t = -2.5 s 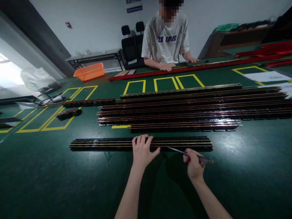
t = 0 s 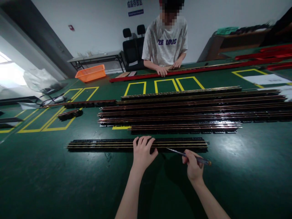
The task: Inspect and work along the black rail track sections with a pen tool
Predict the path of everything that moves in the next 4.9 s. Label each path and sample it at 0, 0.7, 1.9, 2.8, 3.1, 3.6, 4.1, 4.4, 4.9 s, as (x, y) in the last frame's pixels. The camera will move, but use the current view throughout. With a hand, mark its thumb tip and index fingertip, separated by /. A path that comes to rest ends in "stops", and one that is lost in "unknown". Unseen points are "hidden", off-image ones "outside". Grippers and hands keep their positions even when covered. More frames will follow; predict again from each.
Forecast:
black rail track section with brass strips: (137, 145) (135, 145) (132, 145) (130, 145) (129, 146) (129, 146) (128, 145) (127, 145) (124, 145)

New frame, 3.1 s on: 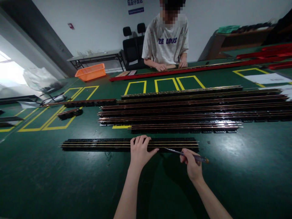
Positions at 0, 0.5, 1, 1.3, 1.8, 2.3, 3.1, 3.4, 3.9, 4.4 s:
black rail track section with brass strips: (129, 145) (128, 145) (128, 145) (127, 144) (124, 144) (122, 144) stops
right hand: (183, 148)/(182, 162) (186, 149)/(184, 161) stops

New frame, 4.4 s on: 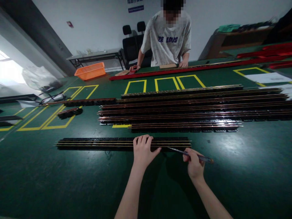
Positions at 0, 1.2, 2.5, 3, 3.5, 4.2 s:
black rail track section with brass strips: (121, 144) (120, 144) (116, 144) (113, 144) stops
left hand: (159, 146)/(154, 140) (158, 146)/(153, 140) (154, 145)/(153, 138) (151, 145)/(153, 139) (151, 145)/(153, 139) (157, 147)/(156, 139)

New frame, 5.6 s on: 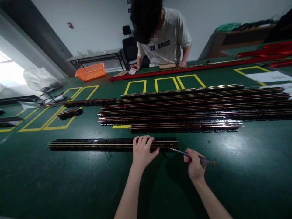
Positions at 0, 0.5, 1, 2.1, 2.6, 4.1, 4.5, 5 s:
black rail track section with brass strips: (109, 145) (107, 144) (104, 145) (102, 144) (102, 144) (104, 144) (114, 145) (131, 145)
pen-like screwdriver tool: (195, 156) (192, 155) (193, 155) (195, 155) (197, 156) (193, 152) (179, 149) (186, 144)
left hand: (157, 147)/(154, 140) (155, 146)/(153, 139) (152, 146)/(155, 138) (157, 146)/(154, 139) (157, 146)/(154, 139) (151, 146)/(147, 137) (163, 148)/(159, 139) (165, 148)/(167, 139)
right hand: (188, 149)/(187, 161) (186, 148)/(185, 161) (187, 148)/(186, 161) (188, 149)/(187, 160) (192, 150)/(190, 161) (182, 147)/(182, 145) (173, 150)/(171, 150) (183, 149)/(180, 144)

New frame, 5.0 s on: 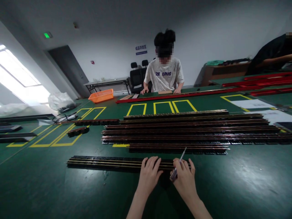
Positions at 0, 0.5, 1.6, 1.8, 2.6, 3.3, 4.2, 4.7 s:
black rail track section with brass strips: (127, 164) (149, 163) (170, 163) (172, 162) (182, 163) (199, 163) (215, 164) (217, 164)
pen-like screwdriver tool: (178, 165) (197, 166) (196, 165) (196, 165) (198, 164) (203, 164) (201, 163) (194, 164)
left hand: (159, 169)/(160, 159) (162, 165)/(161, 158) (165, 165)/(163, 157) stops
right hand: (175, 170)/(172, 165) (192, 170)/(190, 168) (191, 169)/(190, 168) (193, 169)/(191, 167) (192, 167)/(192, 165) (197, 168)/(196, 165) (192, 167)/(194, 164) (187, 167)/(188, 165)

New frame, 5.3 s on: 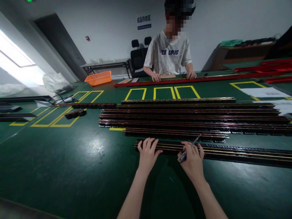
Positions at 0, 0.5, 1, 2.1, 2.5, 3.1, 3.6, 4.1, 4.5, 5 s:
black rail track section with brass strips: (219, 153) (222, 152) (225, 153) (209, 151) (207, 150) (209, 149) (209, 150) stops
pen-like screwdriver tool: (188, 150) (189, 151) (194, 150) (172, 160) (168, 159) stops
left hand: (159, 149)/(157, 141) (160, 149)/(157, 141) (154, 150)/(150, 138) (153, 151)/(153, 141) (153, 151)/(153, 141) (153, 151)/(153, 141) (153, 151)/(152, 142) (154, 152)/(153, 142) (154, 153)/(152, 143) (156, 154)/(151, 145)
right hand: (182, 152)/(182, 151) (182, 153)/(183, 152) (186, 153)/(186, 149) (166, 156)/(161, 156) (162, 155)/(161, 154) (160, 154)/(160, 163) stops

